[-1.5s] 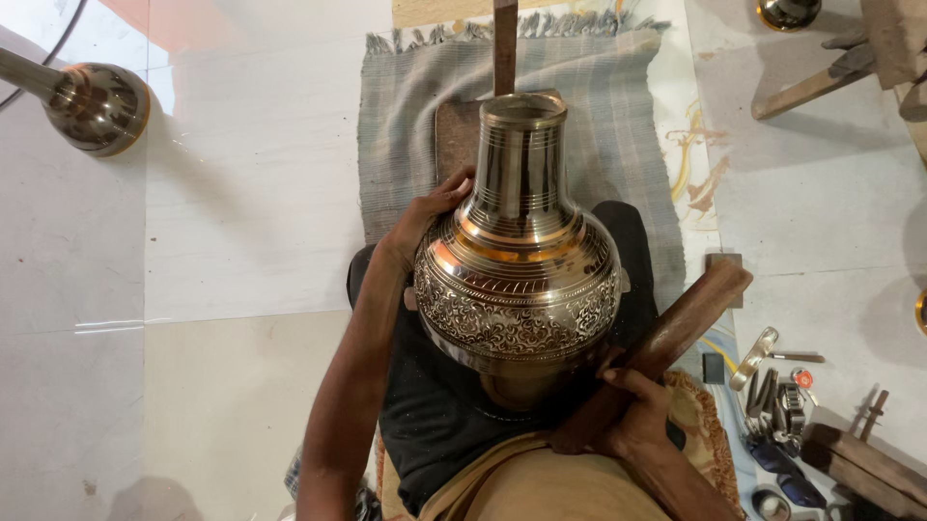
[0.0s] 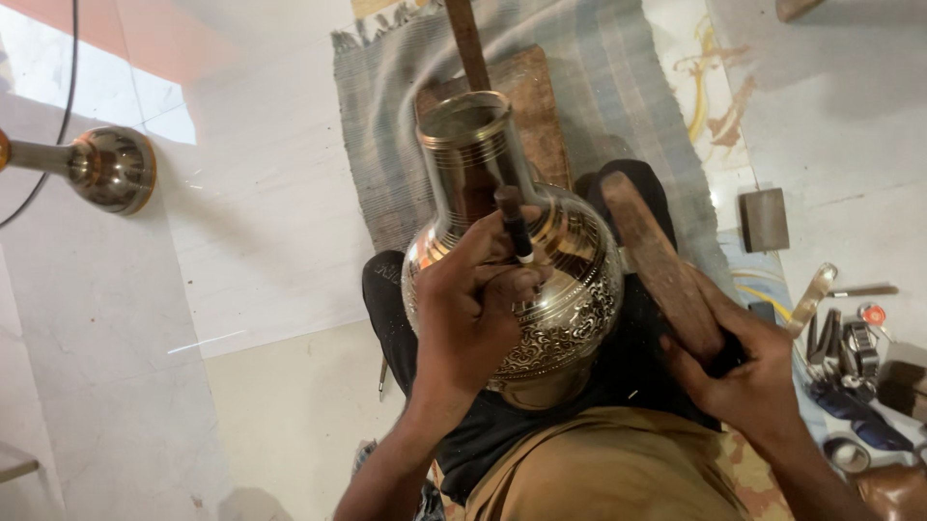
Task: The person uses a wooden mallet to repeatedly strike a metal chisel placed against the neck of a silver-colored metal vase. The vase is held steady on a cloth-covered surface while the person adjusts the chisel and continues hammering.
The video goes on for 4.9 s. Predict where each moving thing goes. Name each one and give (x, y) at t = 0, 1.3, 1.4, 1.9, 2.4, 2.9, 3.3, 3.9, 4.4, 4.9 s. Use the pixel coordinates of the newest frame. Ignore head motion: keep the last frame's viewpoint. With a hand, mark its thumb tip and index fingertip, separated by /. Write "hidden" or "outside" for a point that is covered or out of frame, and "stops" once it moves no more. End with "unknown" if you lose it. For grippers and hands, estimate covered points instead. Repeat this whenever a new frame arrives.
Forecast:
wooden mallet stick: (666, 269) (659, 140) (663, 125) (642, 171) (715, 105) (671, 180) (683, 170) (698, 152) (658, 135) (640, 160)
small metal chisel with black grip: (519, 237) (541, 225) (540, 227) (548, 224) (550, 225) (552, 224) (556, 227) (557, 220) (555, 224) (540, 234)
left hand: (523, 265)/(529, 207) (510, 243)/(532, 198) (509, 243)/(534, 201) (513, 244)/(544, 199) (516, 245)/(544, 203) (511, 248)/(550, 205) (511, 251)/(555, 204) (525, 237)/(554, 197) (520, 251)/(547, 200) (509, 246)/(531, 203)
right hand: (669, 343)/(693, 271) (760, 202)/(708, 164) (762, 194)/(701, 131) (758, 217)/(688, 147) (757, 176)/(731, 59) (772, 227)/(709, 151) (774, 226)/(714, 142) (773, 221)/(726, 131) (762, 202)/(708, 124) (709, 230)/(678, 155)

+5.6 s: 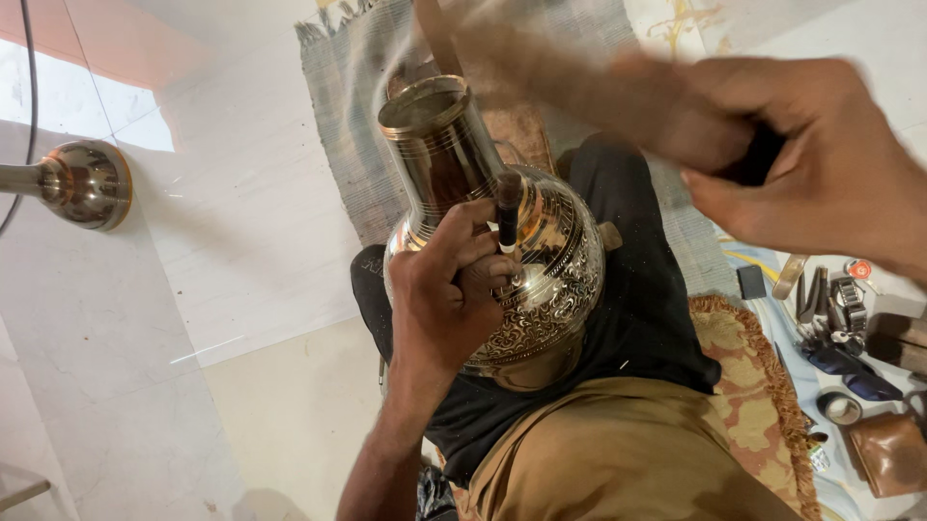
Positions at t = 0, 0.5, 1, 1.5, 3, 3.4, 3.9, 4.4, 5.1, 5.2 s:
wooden mallet stick: (623, 98) (621, 126) (649, 170) (674, 188) (735, 57) (676, 93) (657, 171) (671, 187) (681, 196) (689, 187)
left hand: (478, 248)/(493, 213) (482, 249)/(496, 211) (480, 254)/(503, 210) (481, 274)/(508, 213) (486, 241)/(496, 207) (482, 247)/(496, 212) (471, 262)/(496, 214) (480, 276)/(503, 212) stops
right hand: (701, 184)/(667, 142) (719, 200)/(661, 117) (737, 224)/(679, 130) (772, 247)/(704, 159) (728, 196)/(678, 101) (736, 181)/(707, 74) (761, 228)/(684, 148) (776, 240)/(698, 162) (773, 258)/(715, 173) (781, 248)/(719, 162)

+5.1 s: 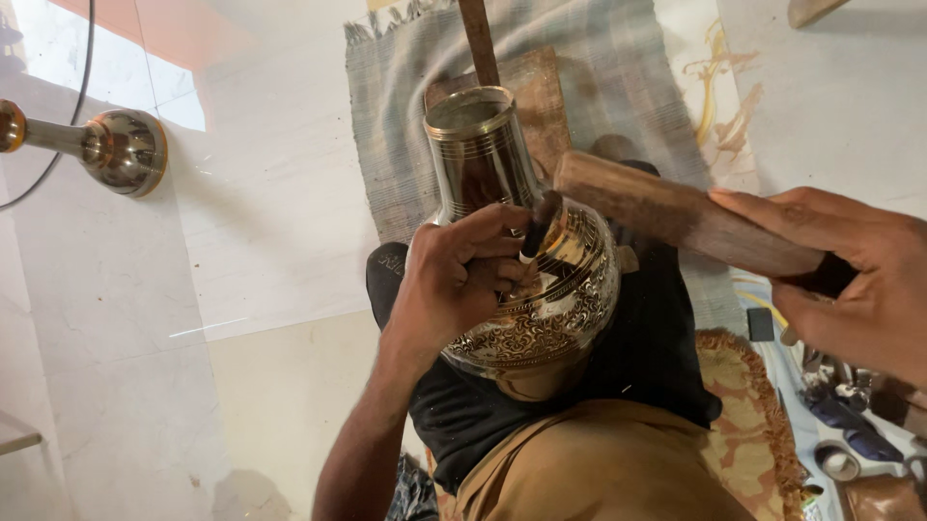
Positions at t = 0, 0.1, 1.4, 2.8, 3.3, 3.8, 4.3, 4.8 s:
wooden mallet stick: (698, 221) (707, 214) (683, 176) (699, 211) (693, 228) (689, 185) (678, 161) (678, 182)
small metal chisel with black grip: (535, 237) (534, 233) (517, 242) (522, 248) (528, 249) (526, 236) (512, 251) (511, 254)
left hand: (494, 278)/(529, 214) (498, 281)/(524, 210) (477, 280)/(511, 222) (491, 293)/(520, 229) (488, 295)/(525, 230) (492, 276)/(512, 219) (470, 284)/(505, 227) (476, 280)/(505, 226)
right hand: (784, 289)/(734, 202) (792, 280)/(738, 192) (748, 239)/(705, 155) (750, 287)/(722, 196) (771, 305)/(728, 212) (751, 258)/(715, 178) (714, 254)/(710, 162) (734, 253)/(695, 164)

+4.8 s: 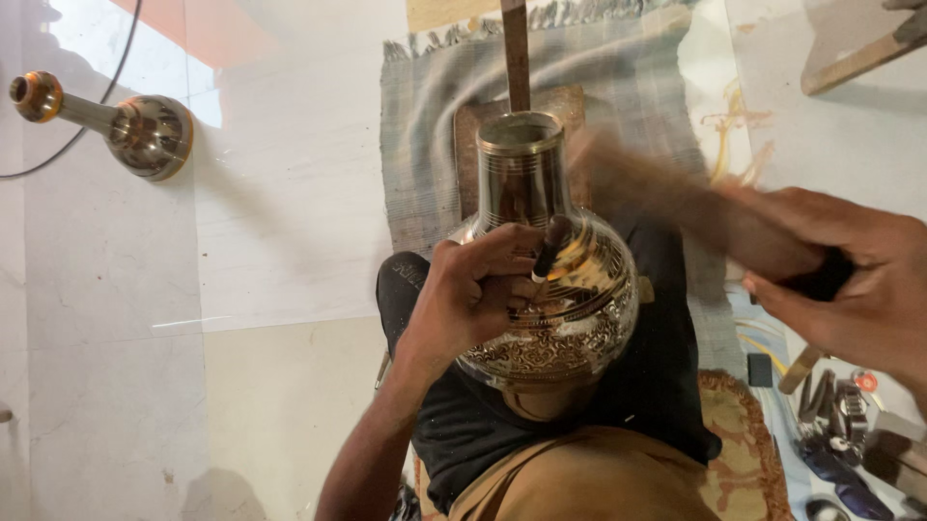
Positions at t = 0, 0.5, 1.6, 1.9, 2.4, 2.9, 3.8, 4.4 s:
wooden mallet stick: (705, 214) (708, 218) (695, 277) (695, 245) (825, 251) (679, 241) (598, 203) (618, 190)
small metal chisel with black grip: (546, 259) (552, 252) (560, 264) (558, 254) (507, 246) (541, 261) (542, 260) (549, 265)
left hand: (507, 281)/(546, 232) (520, 299)/(546, 239) (518, 294)/(568, 252) (503, 289)/(551, 235) (520, 277)/(519, 226) (511, 276)/(544, 241) (514, 280)/(548, 229) (514, 276)/(560, 236)
right hand: (750, 285)/(724, 199) (759, 296)/(716, 222) (761, 349)/(729, 260) (762, 311)/(720, 227) (732, 295)/(750, 246) (709, 343)/(744, 284) (702, 281)/(680, 241) (678, 276)/(687, 259)

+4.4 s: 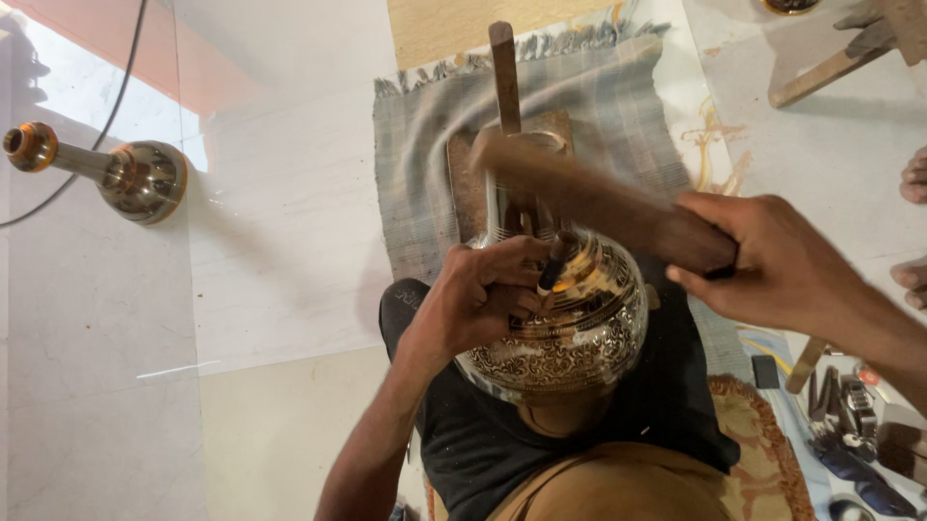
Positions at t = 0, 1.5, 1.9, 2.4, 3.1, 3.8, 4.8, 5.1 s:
wooden mallet stick: (605, 204) (627, 156) (606, 120) (594, 203) (638, 115) (610, 173) (668, 173) (629, 212)
left hand: (517, 289)/(559, 247) (508, 292)/(540, 240) (519, 293)/(543, 240) (521, 300)/(541, 240) (513, 298)/(542, 240) (508, 294)/(536, 244) (526, 299)/(556, 250) (525, 277)/(559, 249)
right hand: (669, 280)/(675, 264) (647, 271)/(656, 241) (631, 250)/(630, 214) (669, 269)/(662, 231) (659, 239)/(666, 220) (669, 264)/(685, 242) (675, 285)/(686, 270) (717, 295)/(722, 273)

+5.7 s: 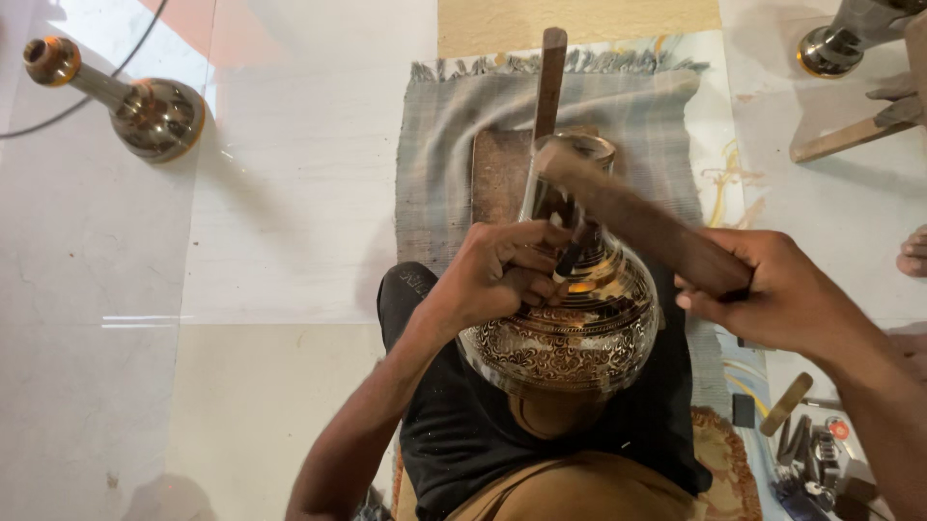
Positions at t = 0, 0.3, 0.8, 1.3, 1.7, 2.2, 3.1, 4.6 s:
wooden mallet stick: (645, 220) (709, 160) (635, 202) (716, 148) (691, 193) (699, 248) (659, 231) (761, 182)
left hand: (536, 278)/(578, 236) (537, 280)/(570, 247) (520, 284)/(568, 248) (518, 287)/(571, 247) (529, 283)/(573, 249) (536, 277)/(577, 257) (531, 274)/(566, 244) (524, 277)/(564, 242)
right hand: (677, 307)/(690, 291) (688, 285)/(695, 258) (680, 288)/(699, 265) (679, 276)/(690, 266) (682, 297)/(685, 277) (717, 320)/(731, 299) (742, 313)/(740, 289) (713, 281)/(729, 275)

